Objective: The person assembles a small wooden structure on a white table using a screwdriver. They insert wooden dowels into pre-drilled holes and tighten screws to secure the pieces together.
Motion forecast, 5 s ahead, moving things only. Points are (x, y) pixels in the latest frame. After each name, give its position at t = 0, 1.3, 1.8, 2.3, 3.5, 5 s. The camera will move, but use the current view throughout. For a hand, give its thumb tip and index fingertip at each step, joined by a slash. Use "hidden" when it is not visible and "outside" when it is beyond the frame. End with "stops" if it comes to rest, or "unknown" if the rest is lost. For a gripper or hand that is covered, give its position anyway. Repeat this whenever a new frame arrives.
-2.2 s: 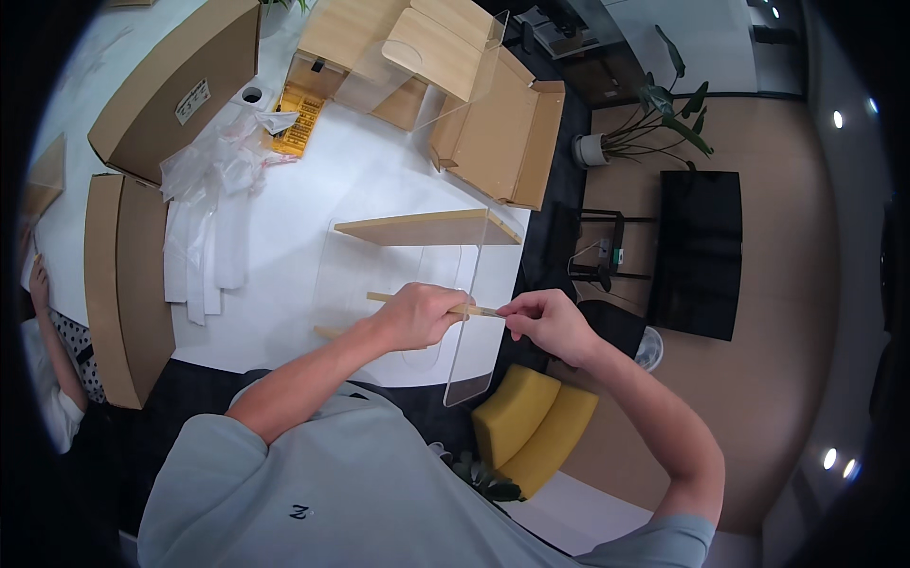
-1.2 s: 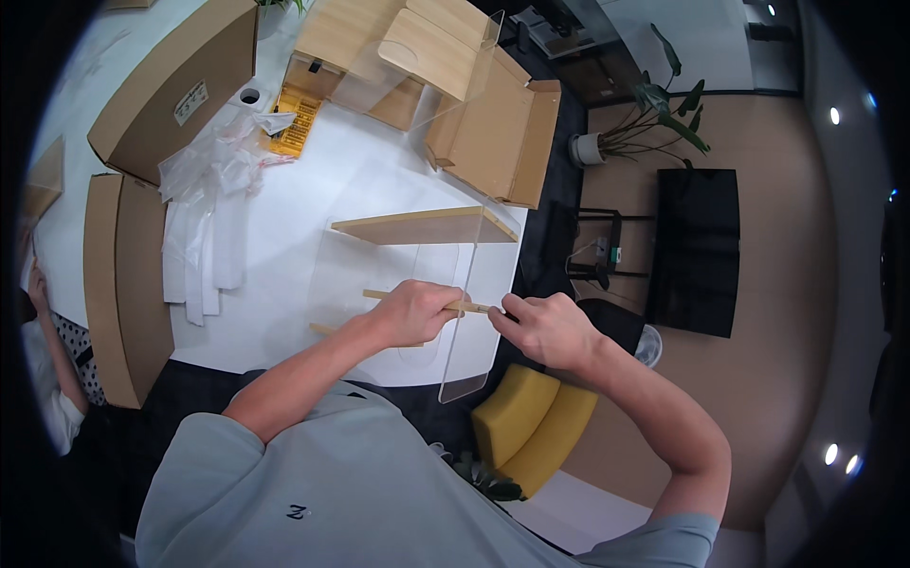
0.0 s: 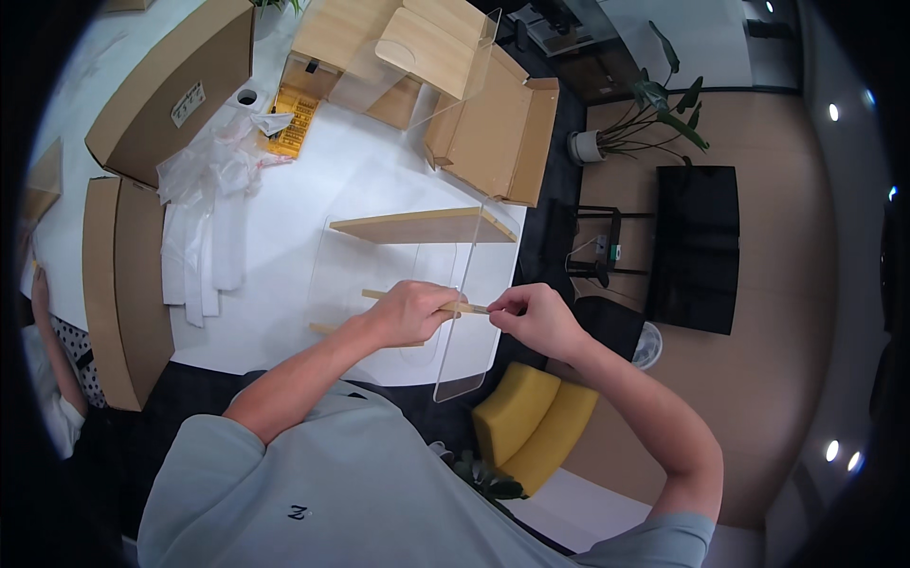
wooden shelf with clear acrylic sides: (414, 278) (412, 282) (411, 280) (411, 276) (432, 288) (425, 302)
small black-handled screwdriver: (500, 311) (496, 316) (495, 314) (485, 310) (507, 351) (487, 297)
left hand: (451, 316)/(461, 306) (453, 319)/(461, 311) (452, 315)/(459, 307) (455, 313)/(458, 305) (425, 315)/(431, 304) (387, 322)/(390, 312)
right hand: (497, 319)/(490, 308) (500, 321)/(491, 320) (498, 320)/(486, 309) (507, 325)/(500, 317) (508, 346)/(501, 340) (481, 297)/(482, 277)

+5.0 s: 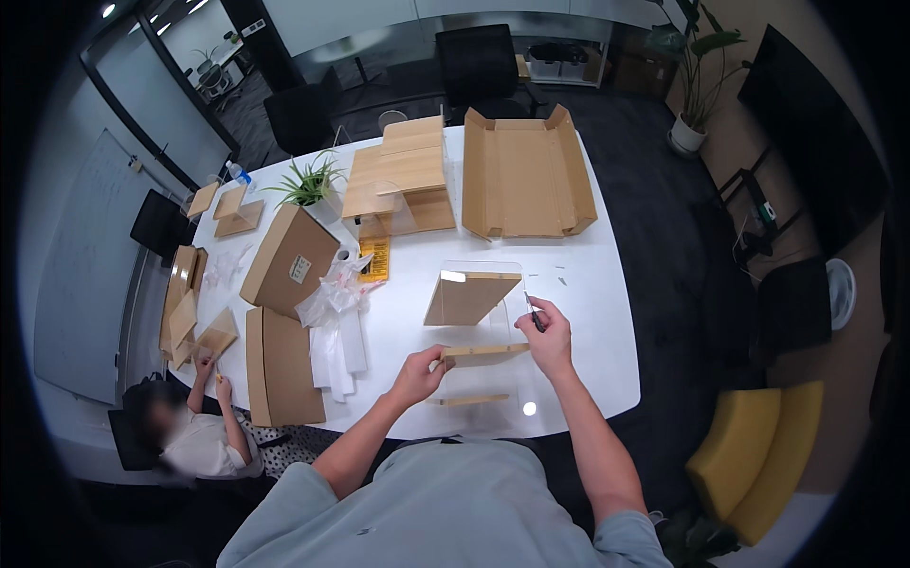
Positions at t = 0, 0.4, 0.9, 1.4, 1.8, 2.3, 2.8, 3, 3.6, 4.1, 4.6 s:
wooden shelf with clear acrylic sides: (475, 338) (461, 343) (455, 346) (452, 346) (445, 347) stops
small black-handled screwdriver: (536, 317) (524, 321) (523, 308) (474, 277) (467, 272) (463, 274) (468, 274) (475, 268) (485, 275) (479, 275) (471, 279)
left hand: (451, 363)/(453, 355) (427, 349)/(432, 334) (445, 277)/(455, 275) (459, 276)/(473, 284) stops
right hand: (522, 317)/(527, 301) (507, 320)/(516, 301) (513, 309)/(513, 294) (478, 281)/(472, 276) (473, 277)/(469, 273) (477, 276)/(467, 271) (475, 274)/(474, 272) (474, 269)/(479, 273) (486, 279)/(484, 277) (478, 282)/(478, 281) (485, 282)/(474, 276)

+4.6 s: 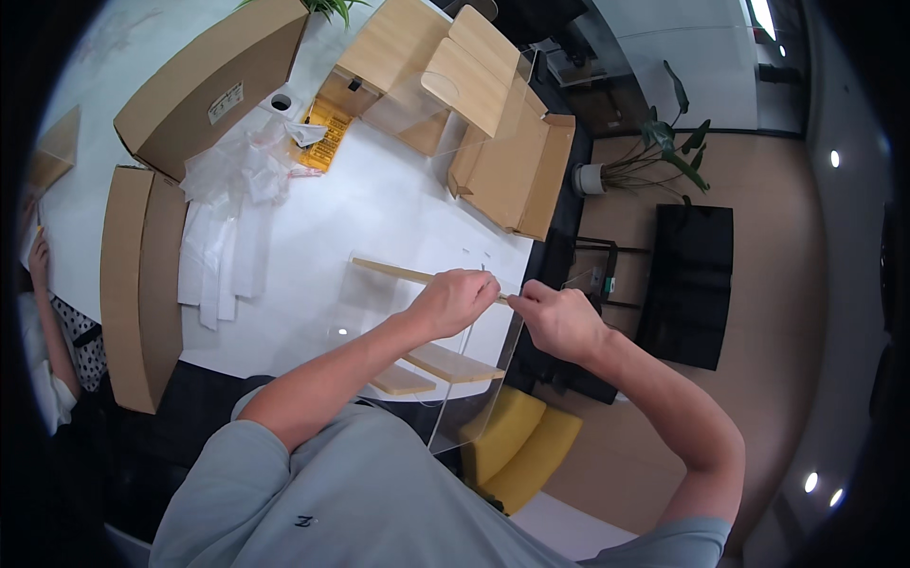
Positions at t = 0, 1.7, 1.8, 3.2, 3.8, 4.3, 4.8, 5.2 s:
small black-handled screwdriver: (510, 298) (533, 306) (534, 306) (531, 302) (533, 293) (529, 296) (530, 292) (523, 297)
left hand: (494, 285)/(489, 293) (494, 288)/(490, 293) (493, 285)/(490, 290) (485, 276)/(484, 282) (479, 266)/(479, 273) (482, 269)/(480, 276) stops
right hand: (530, 315)/(516, 298) (537, 315)/(529, 314) (537, 314)/(530, 310) (535, 309)/(529, 299) (533, 298)/(524, 292) (531, 302)/(523, 298) (533, 302)/(525, 298) (538, 311)/(533, 304)

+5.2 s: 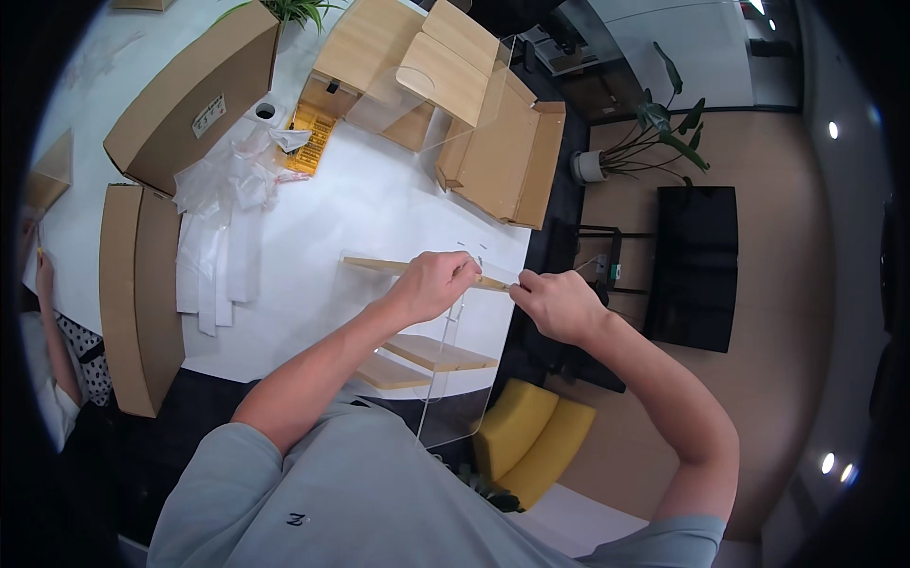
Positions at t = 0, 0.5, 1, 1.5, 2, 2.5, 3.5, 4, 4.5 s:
small black-handled screwdriver: (515, 288) (521, 285) (514, 286) (518, 288) (515, 286) (526, 297) (495, 285) (499, 277) (497, 272)
right hand: (530, 301)/(525, 294) (522, 295)/(515, 288) (525, 292)/(518, 287) (529, 298)/(517, 287) (533, 301)/(526, 289) (532, 300)/(525, 299) (517, 299)/(509, 293) (506, 284)/(498, 279) (504, 285)/(488, 272)

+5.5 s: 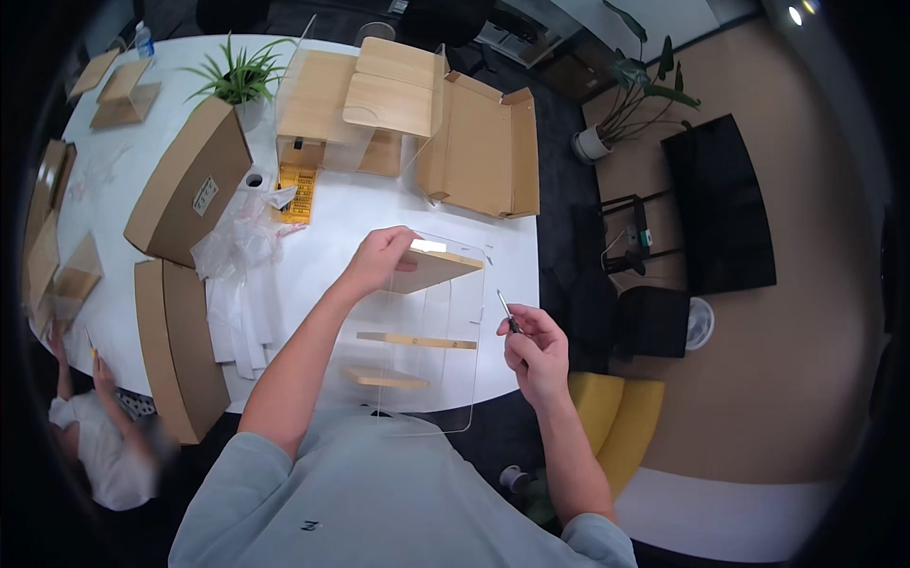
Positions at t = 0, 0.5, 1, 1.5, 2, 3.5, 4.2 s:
wooden shelf with clear acrylic sides: (417, 321) (409, 326) (400, 326) (395, 327) (391, 325) (411, 323) (423, 302)
small black-handled screwdriver: (509, 317) (557, 386) (600, 424) (601, 394) (615, 396) (456, 332) (460, 347)
left hand: (410, 234)/(422, 247) (389, 238)/(398, 250) (380, 236)/(385, 248) (369, 240)/(376, 247) (366, 237)/(370, 242) (363, 311)/(378, 331) (385, 290)/(399, 310)
right hand: (510, 337)/(507, 306) (517, 397)/(526, 373) (553, 426)/(565, 410) (557, 404)/(567, 384) (572, 410)/(581, 388) (445, 338)/(446, 335) (468, 320)/(469, 322)

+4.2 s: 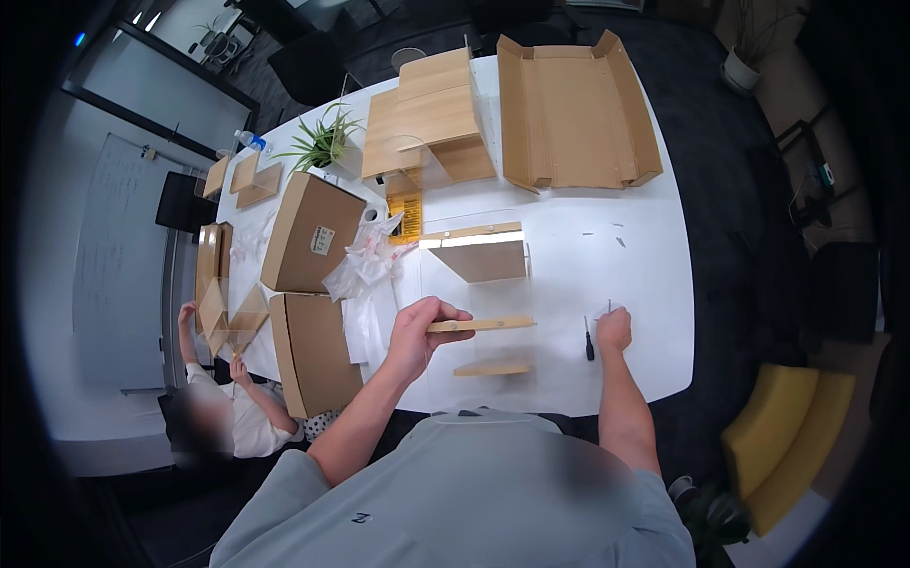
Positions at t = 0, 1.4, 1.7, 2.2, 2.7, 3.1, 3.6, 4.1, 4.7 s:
wooden shelf with clear acrylic sides: (481, 305) (473, 318) (467, 320) (459, 323) (461, 321) (463, 321) (464, 324) (461, 319) (465, 314)
silver L-shaped hex key: (609, 307) (409, 354) (417, 359) (419, 353) (426, 345) (417, 346) (426, 347) (427, 338) (458, 337)
left hand: (432, 297)/(453, 316) (490, 348)/(494, 331) (485, 347)/(489, 333) (479, 346)/(485, 333) (483, 345)/(485, 334) (484, 345)/(487, 333) (486, 345)/(488, 333) (483, 338)/(484, 327) (480, 336)/(484, 324)
right hand: (610, 313)/(613, 316) (482, 347)/(481, 346) (483, 351)/(490, 355) (484, 345)/(485, 343) (491, 338)/(489, 336) (484, 341)/(483, 336) (488, 338)/(492, 333) (481, 331)/(496, 340) (513, 332)/(526, 333)

